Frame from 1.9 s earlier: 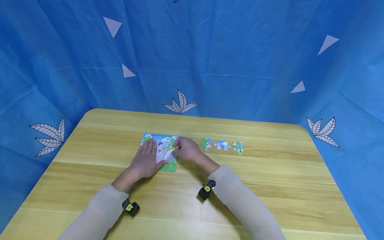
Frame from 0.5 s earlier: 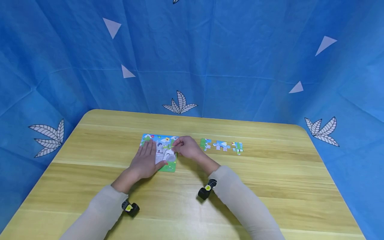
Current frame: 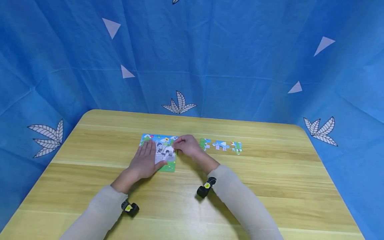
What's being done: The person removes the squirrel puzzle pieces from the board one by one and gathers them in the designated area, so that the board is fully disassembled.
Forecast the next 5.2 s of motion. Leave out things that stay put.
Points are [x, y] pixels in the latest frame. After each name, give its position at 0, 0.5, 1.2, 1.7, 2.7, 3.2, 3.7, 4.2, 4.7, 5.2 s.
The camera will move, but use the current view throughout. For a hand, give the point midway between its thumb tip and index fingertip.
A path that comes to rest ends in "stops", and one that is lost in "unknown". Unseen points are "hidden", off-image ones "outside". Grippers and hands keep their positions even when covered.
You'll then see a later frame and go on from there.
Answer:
white and green puzzle piece with squirrel tail top: [168, 149] [169, 148] [193, 149] [219, 157] [239, 161] stops
right hand: [174, 146] [175, 144] [199, 146] [225, 154] [244, 157] [243, 157] [236, 153] [207, 144] [181, 145] [167, 145]

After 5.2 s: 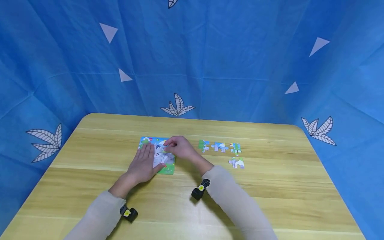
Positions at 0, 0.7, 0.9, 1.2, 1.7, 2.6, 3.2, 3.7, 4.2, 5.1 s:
white puzzle piece with squirrel face and body: [158, 154] [158, 154] [158, 154] [158, 154] [158, 154] [156, 153] [156, 153] [156, 153] [161, 151] [176, 152]
right hand: [166, 147] [164, 150] [163, 151] [164, 151] [164, 151] [163, 150] [161, 149] [162, 147] [167, 145] [182, 147]

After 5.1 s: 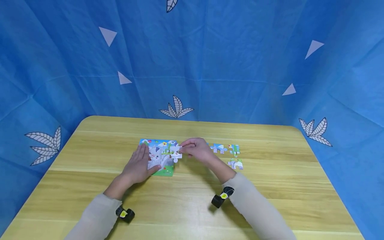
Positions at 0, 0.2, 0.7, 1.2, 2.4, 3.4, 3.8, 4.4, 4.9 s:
white puzzle piece with squirrel face and body: [175, 153] [183, 154] [201, 157] [216, 159] [219, 161] stops
right hand: [181, 149] [188, 149] [206, 152] [221, 155] [223, 158] [221, 153] [205, 151] [179, 152] [165, 151]

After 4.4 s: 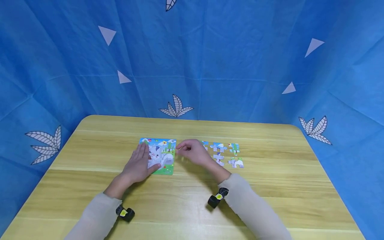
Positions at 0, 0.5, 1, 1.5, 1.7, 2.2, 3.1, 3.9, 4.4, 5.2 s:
right hand: [178, 151] [165, 150] [160, 150] [158, 152] [157, 153] [154, 154] [153, 154] [152, 154] [152, 154] [155, 151]

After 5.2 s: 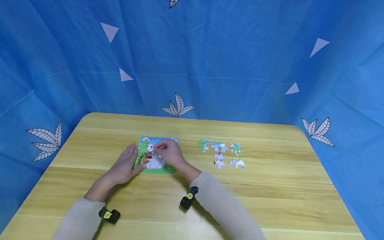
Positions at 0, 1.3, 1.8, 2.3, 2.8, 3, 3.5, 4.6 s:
green puzzle piece with tree and brown acorn: [146, 149] [177, 153] [194, 156] [202, 158] stops
right hand: [156, 150] [185, 152] [202, 156] [210, 158] [211, 159] [210, 159] [209, 158] [169, 160]

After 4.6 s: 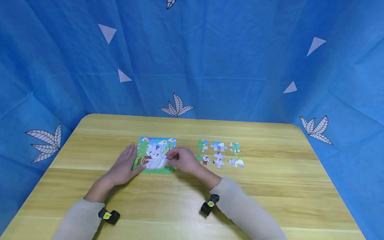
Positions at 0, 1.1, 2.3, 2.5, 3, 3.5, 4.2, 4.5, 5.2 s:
corner puzzle piece with grass and white tail base: [166, 166] [166, 166] [166, 166] [166, 166] [165, 165] [165, 165] [165, 163] [166, 163] [173, 161]
right hand: [168, 160] [166, 161] [167, 161] [167, 161] [167, 160] [168, 159] [169, 158] [169, 157] [178, 152]

